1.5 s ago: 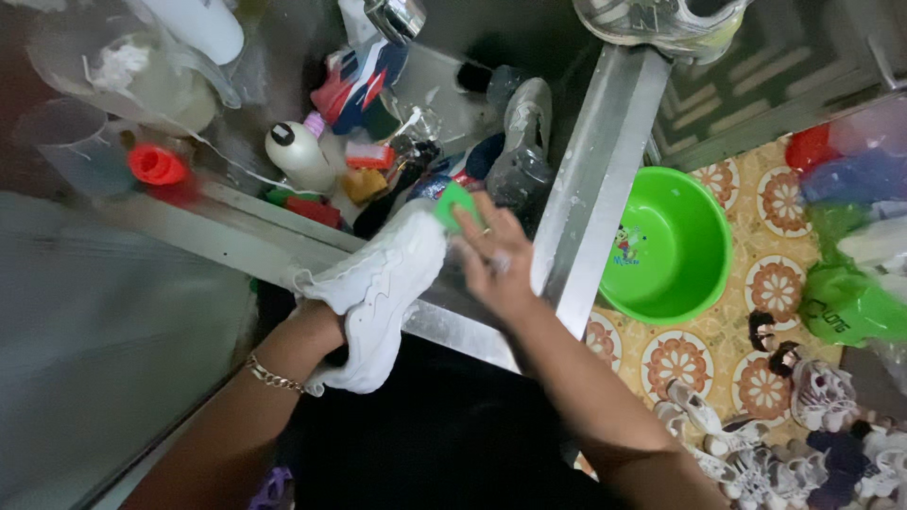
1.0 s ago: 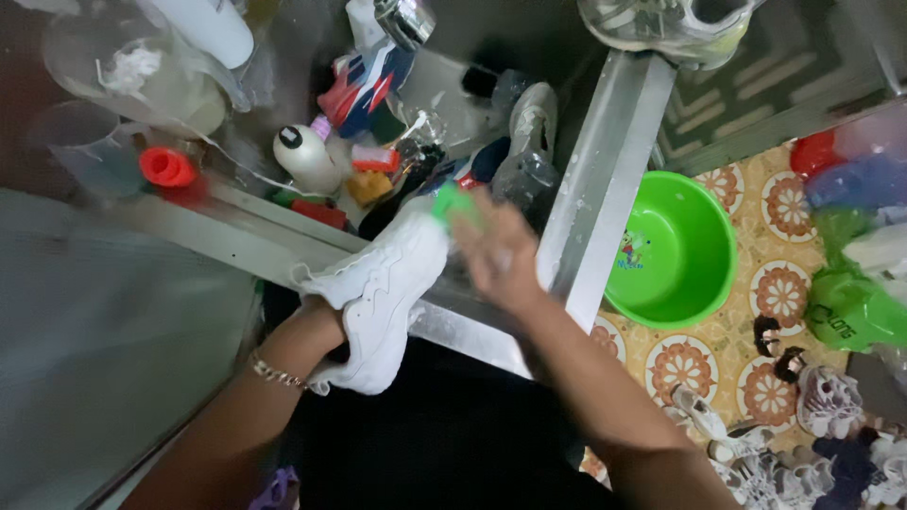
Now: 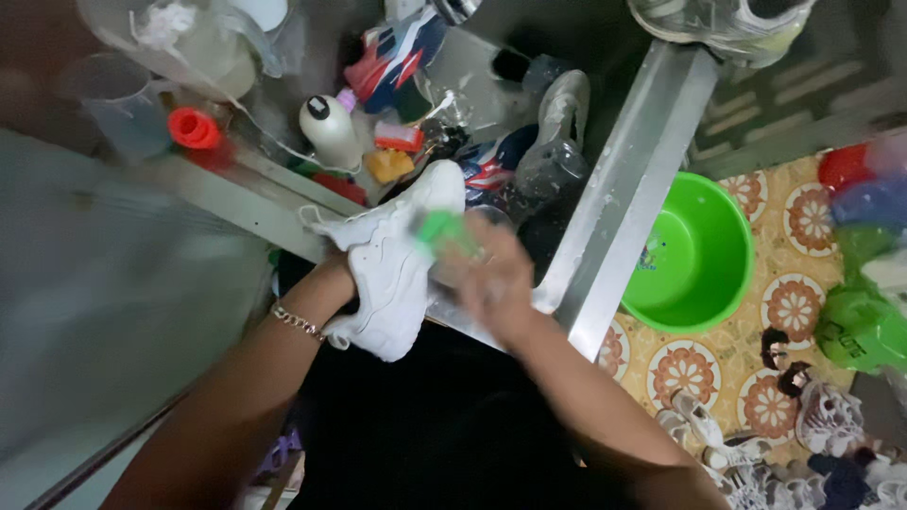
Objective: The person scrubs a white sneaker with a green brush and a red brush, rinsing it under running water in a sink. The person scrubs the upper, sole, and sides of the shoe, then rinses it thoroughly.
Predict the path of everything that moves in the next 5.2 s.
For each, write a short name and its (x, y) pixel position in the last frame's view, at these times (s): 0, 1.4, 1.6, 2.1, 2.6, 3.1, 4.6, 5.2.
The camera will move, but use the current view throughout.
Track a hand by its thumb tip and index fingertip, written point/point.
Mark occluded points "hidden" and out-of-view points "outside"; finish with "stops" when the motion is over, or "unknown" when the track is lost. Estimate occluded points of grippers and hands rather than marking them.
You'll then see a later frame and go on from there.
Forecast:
white sneaker: (394, 261) (435, 234) (435, 226) (433, 244) (408, 267) (406, 255) (446, 249) (451, 243)
green scrub brush: (442, 231) (511, 214) (465, 264) (565, 195) (550, 193) (536, 191) (501, 243) (510, 240)
left hand: (385, 315)/(385, 276) (426, 295)/(431, 249) (428, 294)/(434, 247) (461, 195)/(453, 154) (429, 349)/(413, 285) (418, 275)/(410, 259) (470, 275)/(470, 210) (466, 275)/(460, 208)
right hand: (483, 281)/(478, 247) (517, 249)/(518, 220) (473, 307)/(462, 277) (562, 225)/(577, 197) (447, 252)/(458, 220) (545, 215)/(539, 177) (502, 209)/(513, 229) (511, 207)/(523, 226)

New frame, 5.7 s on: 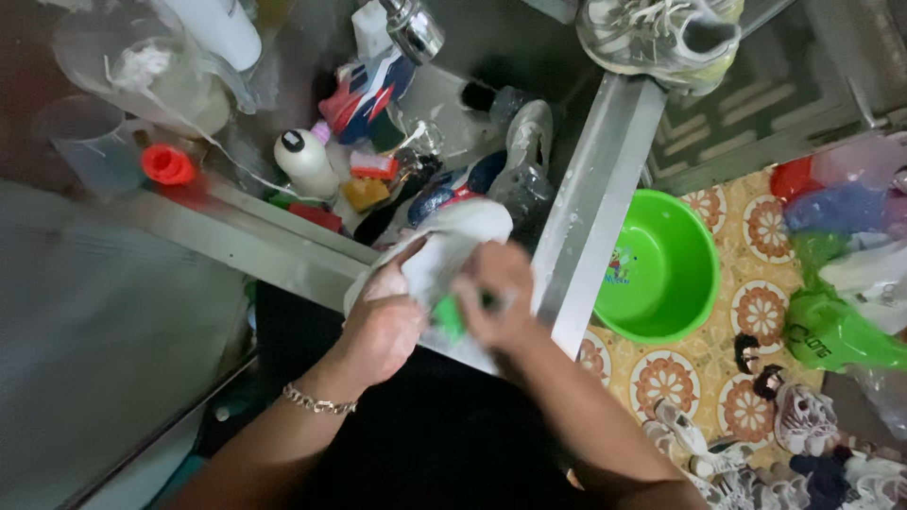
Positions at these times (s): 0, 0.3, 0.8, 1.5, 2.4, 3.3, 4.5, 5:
white sneaker: (432, 258) (467, 302) (460, 303) (455, 314) (468, 319) (463, 322) stops
green scrub brush: (456, 313) (583, 246) (511, 303) (514, 256) (541, 264) (529, 271) (515, 281) (582, 252)
left hand: (431, 309)/(445, 234) (431, 351)/(463, 283) (461, 308)/(444, 290) (483, 342)/(445, 264) (479, 349)/(468, 298) (466, 274)/(477, 292) (463, 280)/(469, 292) (487, 338)/(468, 316)
right hand: (455, 284)/(465, 298) (608, 219)/(608, 216) (527, 278)/(524, 294) (513, 228)/(525, 242) (537, 235)/(552, 252) (526, 240)/(538, 259) (513, 247)/(528, 272) (594, 229)/(595, 252)

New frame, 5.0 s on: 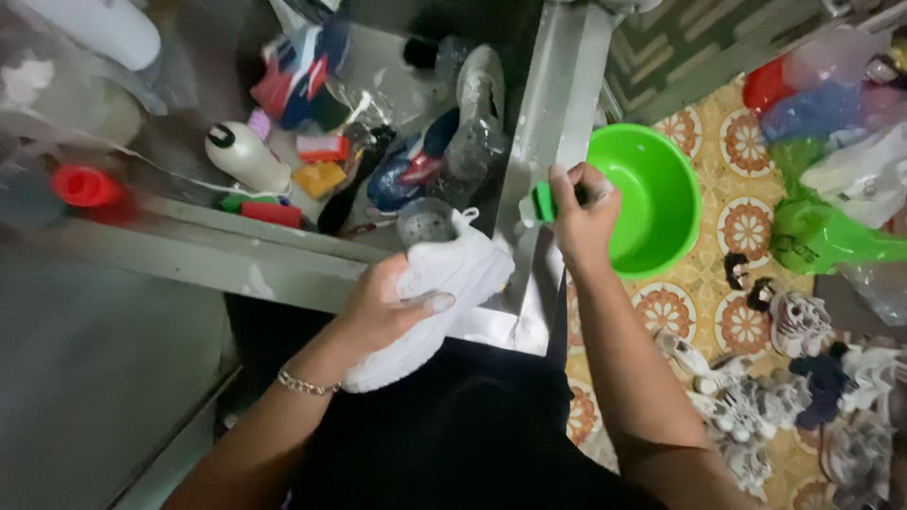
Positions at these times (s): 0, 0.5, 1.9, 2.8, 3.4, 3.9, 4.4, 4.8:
white sneaker: (432, 302) (465, 276) (456, 265) (452, 216) (426, 197) (423, 197) (422, 195) (373, 208)
green scrub brush: (547, 201) (549, 212) (531, 211) (528, 225) (552, 171) (484, 278) (487, 302) (543, 214)
left hand: (457, 307)/(436, 288) (473, 306)/(480, 242) (485, 304)/(476, 252) (466, 246)/(468, 250) (433, 230)/(436, 226) (445, 224)/(438, 213) (439, 222)/(434, 210) (372, 219)/(360, 202)
right hand: (555, 175)/(560, 198) (566, 178)/(566, 209) (549, 166)/(556, 199) (554, 172)/(556, 219) (577, 133)/(574, 164) (443, 274)/(448, 176) (454, 291)/(447, 240) (584, 181)/(536, 187)

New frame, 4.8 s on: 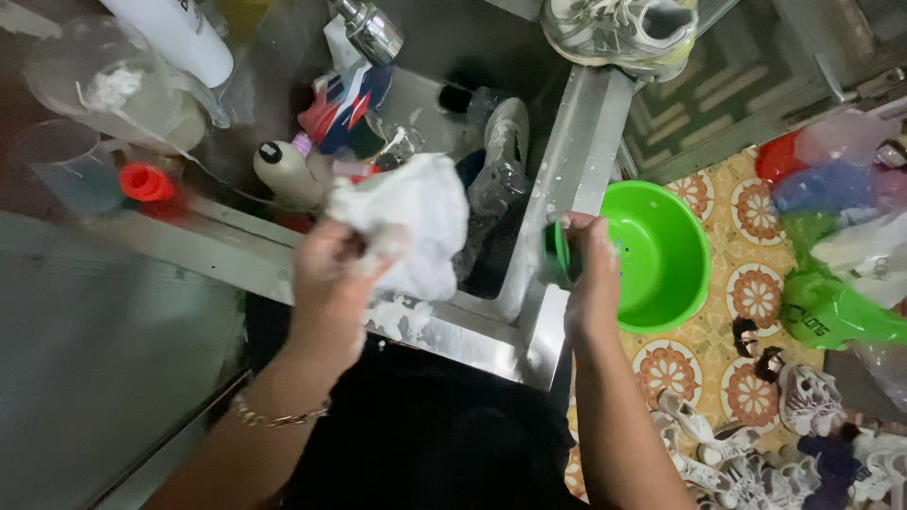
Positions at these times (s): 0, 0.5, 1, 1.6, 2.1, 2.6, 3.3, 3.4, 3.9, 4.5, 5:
white sneaker: (407, 227) (325, 290) (323, 300) (315, 284) (346, 297) (356, 303) (417, 282) (414, 279) (415, 285) (419, 275) (413, 275)
green scrub brush: (560, 251) (417, 213) (361, 249) stops
red scrub brush: (354, 171) (354, 171) (354, 171) (384, 182) (416, 207) (451, 234) (449, 257) (433, 265) (444, 251) (420, 278) (435, 276)
left hand: (406, 236)/(395, 221) (260, 336)/(252, 300) (328, 372)/(275, 309) (327, 352)/(288, 305) (362, 362)/(316, 307) (386, 381)/(327, 295) (429, 327)/(407, 267) (433, 324)/(408, 263) (422, 321)/(401, 269) (418, 324)/(401, 277) (418, 312)/(415, 253)
right hand: (601, 224)/(555, 226) (425, 220)/(426, 203) (352, 196)/(361, 167) (403, 214)/(400, 186) (443, 282)/(435, 268) (477, 257)/(462, 230) (435, 281)/(455, 233) (415, 301)/(441, 249) (415, 290)/(438, 252) (398, 315)/(417, 271) (419, 304)/(439, 270)

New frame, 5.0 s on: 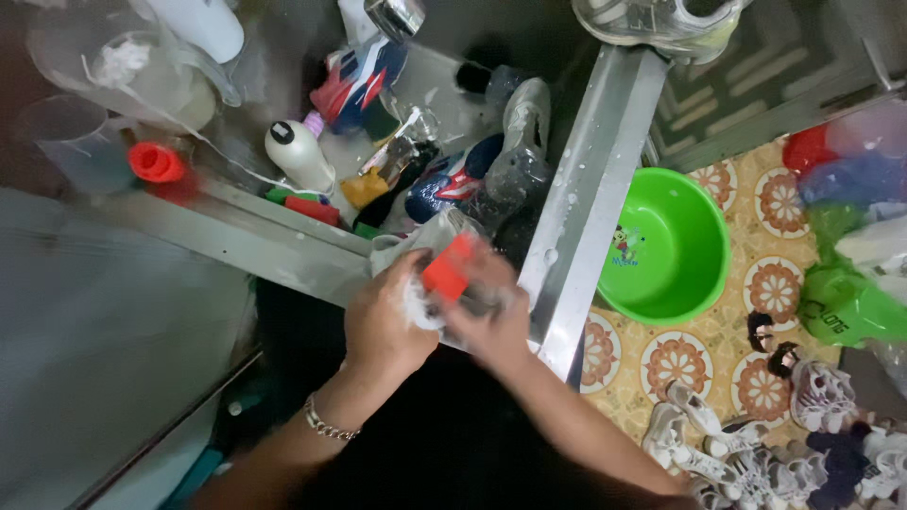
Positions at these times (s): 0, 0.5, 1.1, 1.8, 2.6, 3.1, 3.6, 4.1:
white sneaker: (425, 264) (427, 275) (426, 267) (427, 267) (422, 281) (377, 326) (369, 347) (374, 336)
red scrub brush: (449, 268) (478, 266) (477, 260) (475, 261) (474, 250) (424, 294) (434, 237) (446, 227)
left hand: (429, 301)/(428, 241) (429, 318)/(432, 247) (440, 300)/(431, 239) (432, 305)/(426, 243) (422, 319)/(421, 250) (398, 368)/(382, 287) (373, 395)/(367, 315) (360, 393)/(360, 320)
right hand: (431, 294)/(453, 260) (445, 295)/(468, 259) (448, 291)/(472, 256) (453, 299)/(474, 264) (436, 293)/(456, 266) (425, 320)/(438, 278) (422, 268)/(434, 233) (426, 262)/(432, 233)

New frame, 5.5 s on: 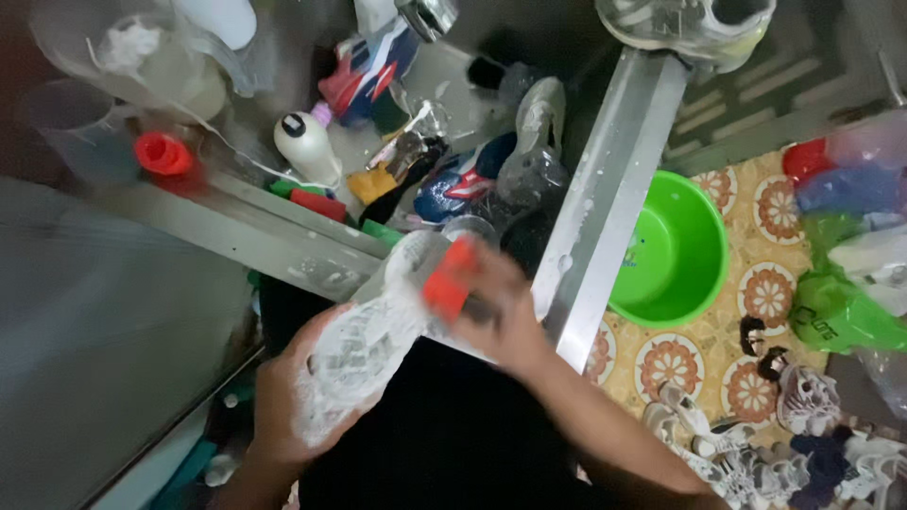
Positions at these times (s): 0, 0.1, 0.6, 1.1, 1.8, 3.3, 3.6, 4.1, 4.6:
white sneaker: (371, 333) (364, 330) (360, 328) (360, 324) (372, 324) (329, 262) (341, 235) (327, 237) (420, 255)
red scrub brush: (451, 279) (442, 289) (457, 266) (467, 240) (465, 217) (485, 211) (462, 234) stops
left hand: (377, 386)/(346, 304) (375, 389)/(345, 306) (367, 381)/(338, 302) (354, 384)/(331, 307) (357, 381)/(341, 316) (324, 310)/(338, 283) (397, 347)/(380, 270) (379, 317)/(297, 279) (443, 338)/(406, 302)
right hand: (443, 302)/(450, 277) (436, 327)/(441, 283) (444, 296)/(456, 256) (446, 276)/(452, 249) (437, 242)/(442, 217) (481, 223)/(486, 185) (452, 239)/(471, 241) (443, 265)/(453, 247) (476, 230)/(474, 211)

